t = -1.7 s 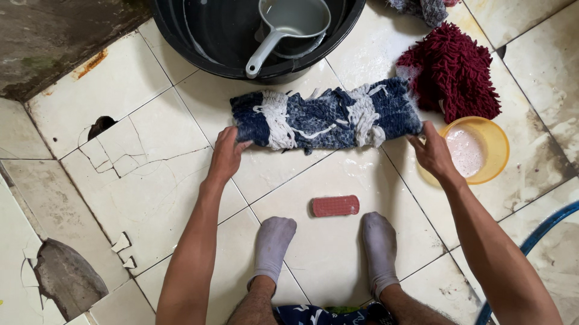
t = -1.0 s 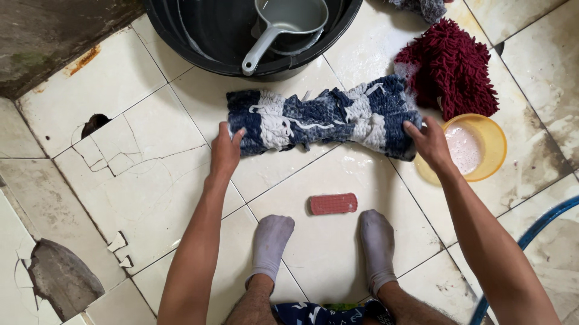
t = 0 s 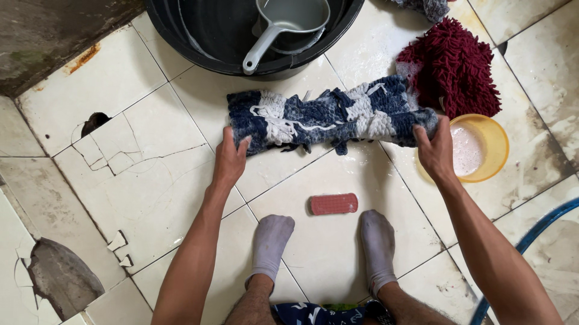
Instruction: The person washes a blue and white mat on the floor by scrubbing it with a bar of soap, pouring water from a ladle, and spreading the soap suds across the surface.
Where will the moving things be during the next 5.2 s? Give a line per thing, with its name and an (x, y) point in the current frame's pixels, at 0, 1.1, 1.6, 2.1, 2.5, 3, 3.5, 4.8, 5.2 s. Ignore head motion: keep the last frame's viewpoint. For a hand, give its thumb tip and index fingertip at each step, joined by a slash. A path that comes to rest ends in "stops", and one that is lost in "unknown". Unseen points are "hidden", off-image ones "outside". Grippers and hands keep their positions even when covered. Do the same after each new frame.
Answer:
blue and white woven mat: (326, 119) (323, 137) (320, 139) (321, 136) (322, 141) (321, 138) (330, 138) stops
gray plastic water ladle: (289, 18) (289, 18) (289, 18) (289, 18) (289, 18) (289, 18) (289, 18) (302, 11) outside
left hand: (247, 138)/(237, 131) (252, 173)/(237, 157) (287, 191)/(284, 174) (283, 187)/(288, 172) (291, 195)/(292, 182) (303, 164)/(290, 133) (302, 166)/(293, 136) (285, 23)/(261, 8) (285, 20)/(279, 35)
right hand: (417, 126)/(427, 122) (410, 161)/(418, 160) (358, 183)/(360, 168) (365, 182)/(361, 168) (358, 191)/(356, 178) (365, 160)/(373, 135) (353, 149)/(360, 124) (360, 152)/(353, 132) (359, 150)/(353, 131)

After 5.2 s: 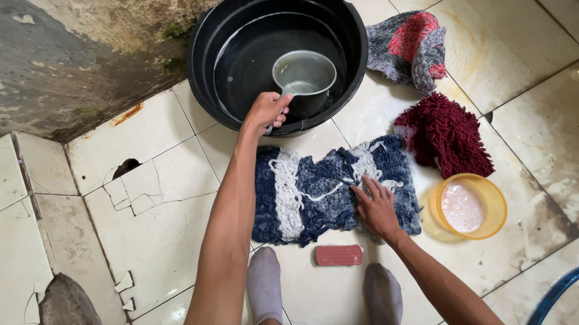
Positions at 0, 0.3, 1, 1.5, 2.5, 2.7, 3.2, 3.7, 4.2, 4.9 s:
gray plastic water ladle: (303, 79) (303, 63) (350, 57) (394, 129) (371, 128) (376, 120) (367, 132) (337, 149) (313, 157) (263, 164)
left hand: (291, 96)/(285, 107) (296, 94)/(290, 101) (330, 102)/(321, 109) (362, 160)/(359, 161) (348, 162)/(343, 156) (354, 155)/(348, 149) (342, 167)/(337, 161) (313, 187)/(310, 177) (291, 196)/(286, 188) (253, 205)/(248, 197)
right hand: (359, 205)/(352, 186) (359, 202)/(352, 184) (374, 191)/(384, 175) (374, 193)/(384, 175) (376, 193)/(384, 174) (376, 194)/(384, 175) (375, 194)/(383, 176) (369, 194)/(373, 174) (360, 195)/(362, 177) (356, 195)/(359, 177)

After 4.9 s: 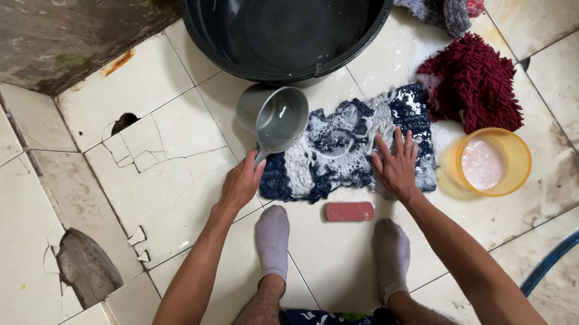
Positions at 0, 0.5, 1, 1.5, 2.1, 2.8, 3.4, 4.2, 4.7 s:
gray plastic water ladle: (273, 118) (253, 130) (251, 149) (272, 154) (249, 125) (259, 135) (331, 99) outside outside
red scrub brush: (349, 212) (349, 212) (349, 212) (349, 212) (349, 212) (349, 212) (349, 212) (347, 211) (489, 162)
left hand: (263, 163)/(257, 154) (249, 176)/(243, 168) (249, 197)/(242, 188) (263, 204)/(258, 195) (255, 173)/(250, 166) (257, 183)/(251, 177) (303, 159)/(296, 151) (270, 28)/(257, 28) (334, 67)/(334, 38)

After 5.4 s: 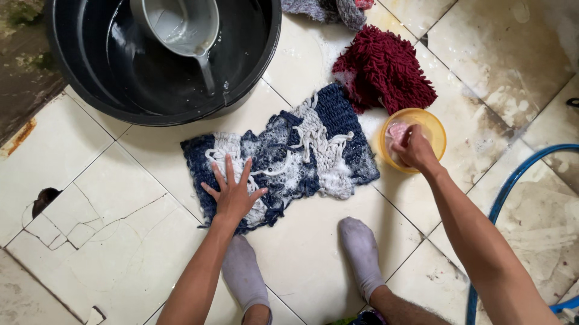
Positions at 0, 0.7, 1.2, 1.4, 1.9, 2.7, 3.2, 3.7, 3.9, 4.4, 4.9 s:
blue and white woven mat: (280, 161) (280, 161) (268, 172) (267, 171) (270, 181) (264, 184) stops
red scrub brush: (401, 138) (404, 114) (304, 130) (308, 121) (328, 119) (296, 167) (294, 160) (288, 164) (323, 118) (316, 127) (322, 117)
left hand: (267, 192)/(251, 161) (272, 182)/(254, 159) (297, 190)/(290, 156) (297, 192)/(290, 158) (297, 209)/(291, 173) (297, 214)/(285, 176) (295, 210)/(286, 173) (295, 212)/(286, 176) (293, 210)/(286, 173) stops
right hand: (393, 142)/(412, 131) (391, 115)/(407, 108) (300, 134)/(305, 130) (303, 130)/(299, 111) (314, 128)/(320, 114) (292, 172)/(290, 158) (289, 176)/(278, 160) (283, 179)/(273, 165) (311, 133)/(303, 119) (307, 142)/(301, 124) (313, 130)/(305, 113)

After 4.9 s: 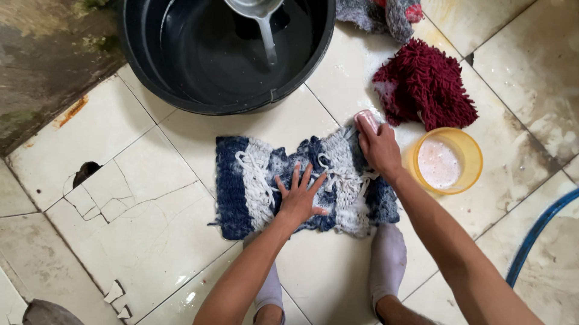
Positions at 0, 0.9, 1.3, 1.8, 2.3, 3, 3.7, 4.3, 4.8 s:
red scrub brush: (367, 126) (348, 143) (331, 160) (325, 166) (327, 162) (362, 131) (343, 148) (357, 139) (354, 140)
right hand: (357, 138)/(353, 120) (346, 150)/(349, 143) (326, 178)/(317, 160) (323, 181)/(312, 164) (325, 174)/(314, 158) (353, 141)/(357, 127) (343, 162)/(334, 141) (355, 151)/(346, 138) (352, 154)/(344, 135)

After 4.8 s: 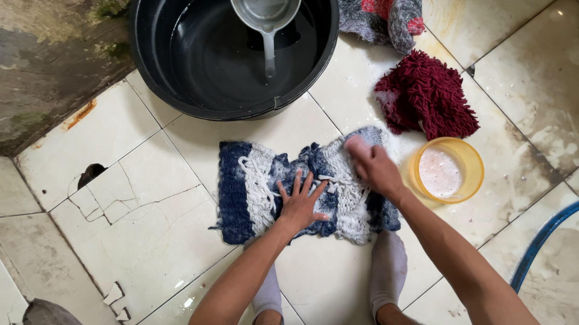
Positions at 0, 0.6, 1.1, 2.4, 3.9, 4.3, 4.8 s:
red scrub brush: (358, 150) (373, 138) (370, 137) (348, 150) (369, 138) (351, 149) (358, 142)
right hand: (356, 164)/(348, 145) (362, 151)/(362, 135) (360, 150)/(355, 137) (349, 154)/(356, 157) (363, 148)/(358, 128) (349, 167)/(342, 150) (355, 157)/(346, 142)

